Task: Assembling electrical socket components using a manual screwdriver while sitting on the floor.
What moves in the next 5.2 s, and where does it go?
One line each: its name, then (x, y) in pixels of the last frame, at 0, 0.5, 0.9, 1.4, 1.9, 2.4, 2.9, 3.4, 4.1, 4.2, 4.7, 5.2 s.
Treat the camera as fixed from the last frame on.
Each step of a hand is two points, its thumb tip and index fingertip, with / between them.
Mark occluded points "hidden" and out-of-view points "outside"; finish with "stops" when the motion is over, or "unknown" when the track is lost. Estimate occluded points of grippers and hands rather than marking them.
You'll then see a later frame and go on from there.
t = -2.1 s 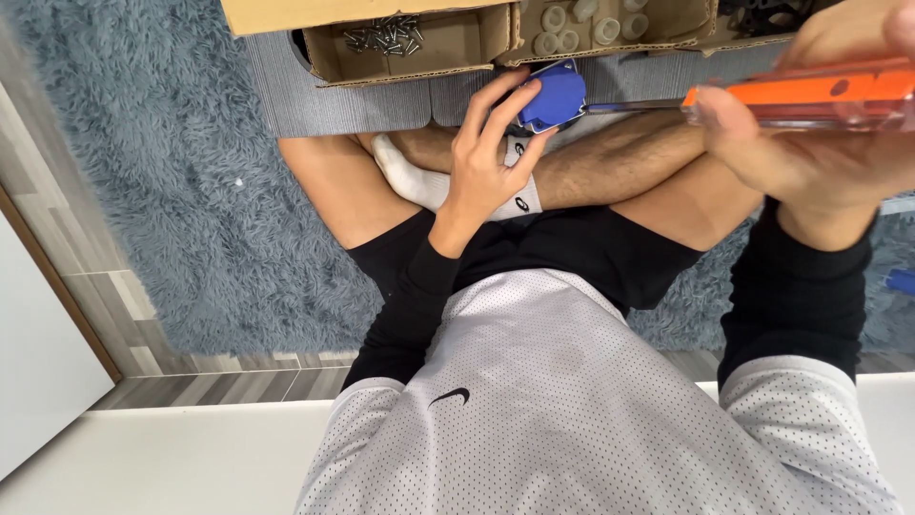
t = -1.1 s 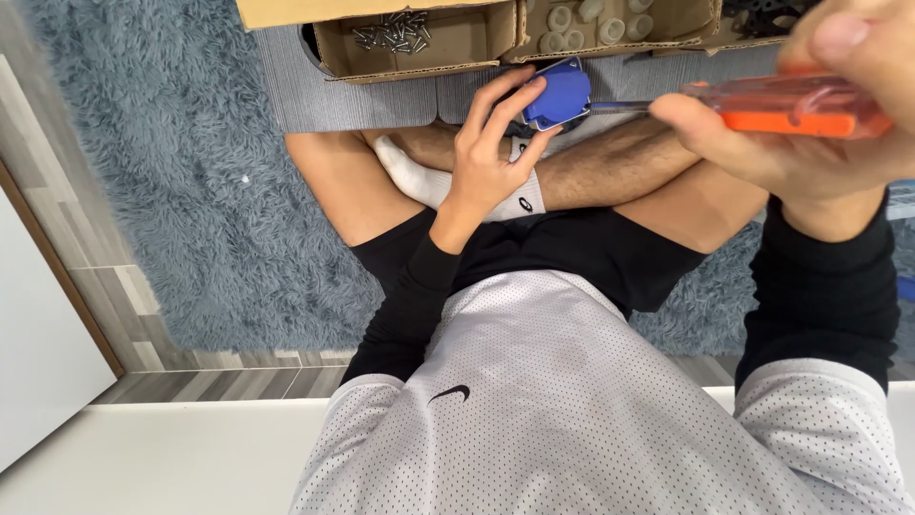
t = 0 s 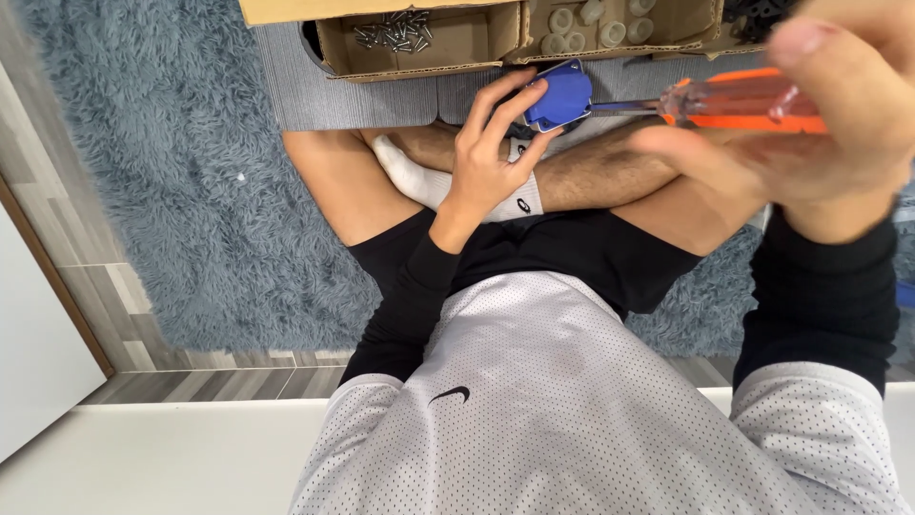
orange-handled screwdriver: (719, 103) (717, 102) (727, 107) (718, 104) (699, 103) (700, 105) (705, 106) (721, 106) (708, 110) (722, 111) (710, 102) (692, 115)
right hand: (656, 108)/(786, 38) (668, 94)/(789, 29) (739, 129)/(790, 40) (620, 122)/(756, 32) (663, 115)/(712, 60) (651, 129)/(727, 54) (649, 111)/(729, 61) (731, 121)/(768, 53) (659, 146)/(722, 59) (742, 126)/(757, 51) (629, 75)/(741, 63) (686, 143)/(703, 87)

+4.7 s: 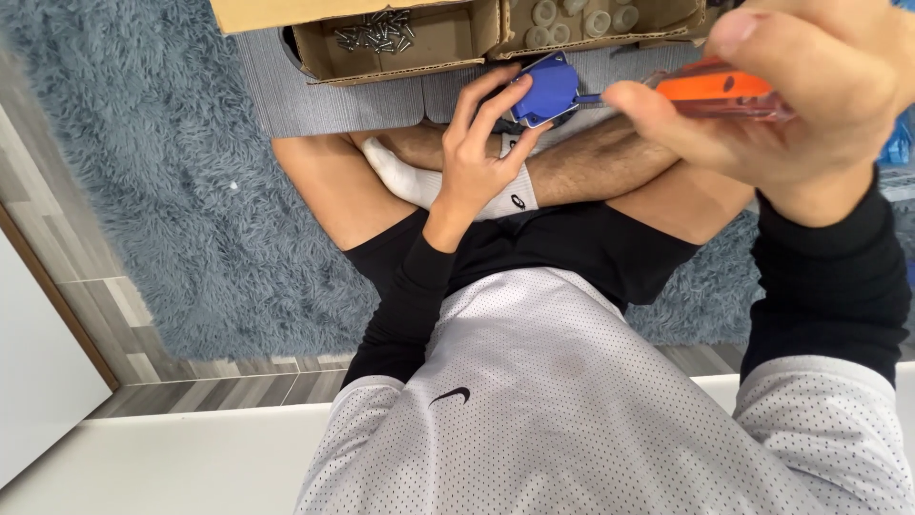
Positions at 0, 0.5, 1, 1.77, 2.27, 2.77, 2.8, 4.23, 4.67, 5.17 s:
orange-handled screwdriver: (689, 93) (668, 107) (689, 83) (693, 89) (693, 93) (703, 79) (703, 85) (693, 103) (690, 108) (694, 95)
right hand: (607, 69)/(717, 53) (665, 135)/(675, 79) (607, 60)/(729, 61) (616, 88)/(725, 35) (674, 112)/(716, 49) (708, 109)/(758, 21) (721, 115)/(750, 31) (611, 87)/(722, 66) (710, 119)/(725, 69) (617, 102)/(750, 32)

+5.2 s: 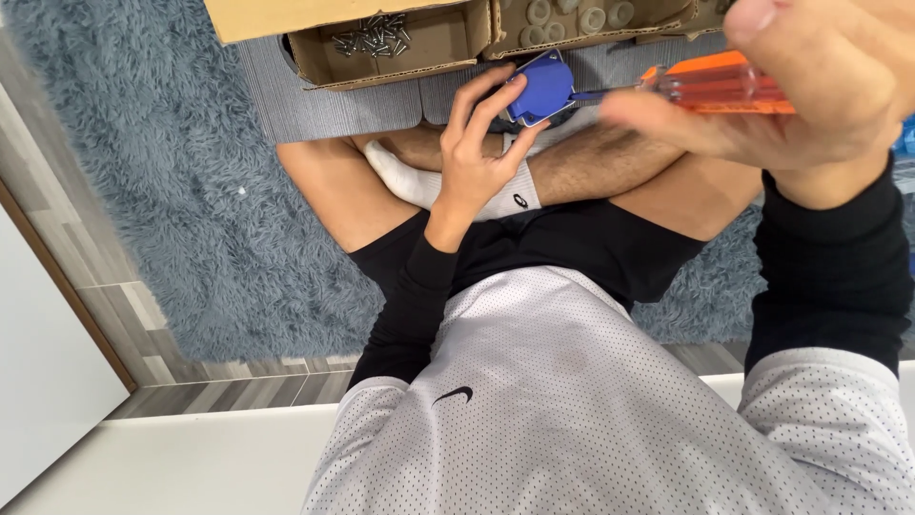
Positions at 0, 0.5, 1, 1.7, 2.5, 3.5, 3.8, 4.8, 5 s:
orange-handled screwdriver: (686, 87) (684, 100) (684, 91) (675, 98) (677, 94) (513, 36) (499, 22) (672, 93) (671, 108)
blue-capped electrical socket: (540, 89) (540, 91) (540, 92) (538, 90) (537, 91) (522, 94) (523, 92) (508, 102) (508, 102)
small silver screw: hidden hidden hidden hidden hidden hidden hidden (438, 91) (447, 116)
left hand: (544, 121)/(521, 79) (543, 121)/(520, 80) (541, 123)/(521, 80) (540, 121)/(519, 79) (541, 121)/(517, 79) (551, 117)/(526, 83) (562, 119)/(519, 75) (468, 132)/(429, 98) (461, 142)/(429, 99)
right hand: (610, 96)/(740, 22) (660, 122)/(697, 67) (699, 118)/(705, 40) (598, 140)/(697, 49) (617, 97)/(710, 6) (531, 56)/(585, 29) (506, 42)/(553, 18) (778, 97)/(866, 52) (778, 109)/(859, 69)

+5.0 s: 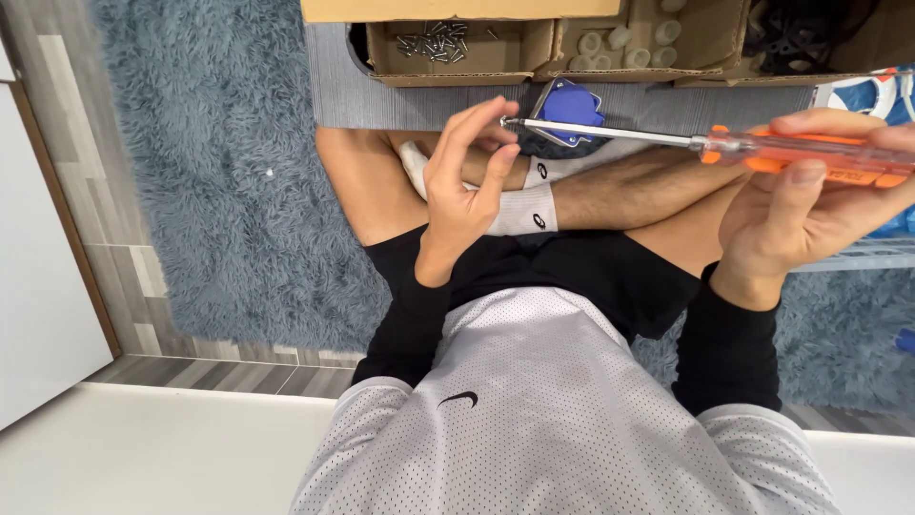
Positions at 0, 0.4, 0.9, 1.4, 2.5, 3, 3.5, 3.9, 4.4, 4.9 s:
orange-handled screwdriver: (715, 145) (716, 159) (729, 168) (776, 129) (718, 52) (706, 47) (710, 53) (700, 65) (701, 59) (706, 72)
small silver screw: (505, 122) (509, 140) (525, 150) (605, 144) (608, 101) stops
left hand: (516, 146)/(498, 101) (514, 149)/(511, 129) (519, 156)/(521, 141) (571, 162)/(562, 120) (592, 141)/(569, 96) stops
right hand: (811, 159)/(890, 132) (807, 173)/(873, 148) (834, 186)/(903, 143) (865, 126)/(870, 80) (662, 60)/(737, 30) (708, 87)/(748, 7) (629, 37)/(757, 16) (679, 99)/(717, 8) (638, 84)/(710, 28) (723, 108)/(713, 19)

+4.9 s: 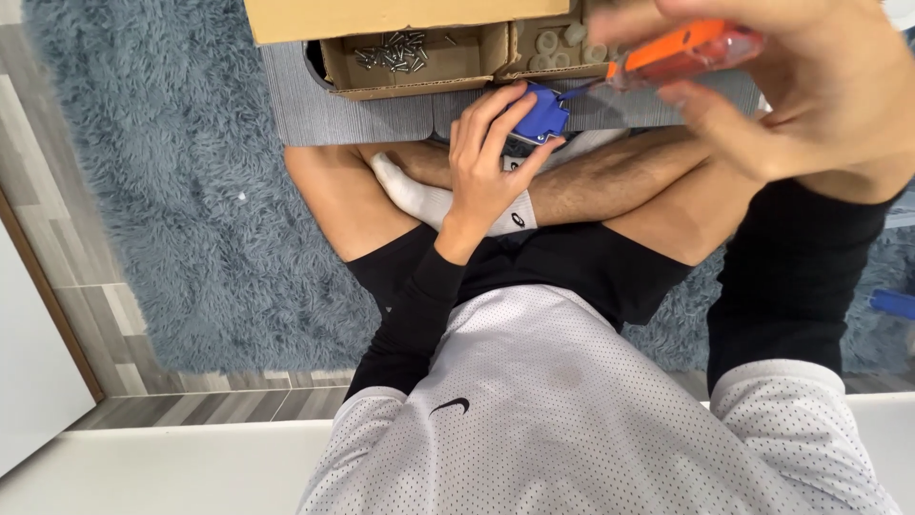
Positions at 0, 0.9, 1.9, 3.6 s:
orange-handled screwdriver: (653, 63) (649, 68) (651, 63) (646, 86)
right hand: (676, 96)/(653, 11) (659, 94)/(647, 13) (691, 78)/(637, 15) (664, 91)/(637, 41)

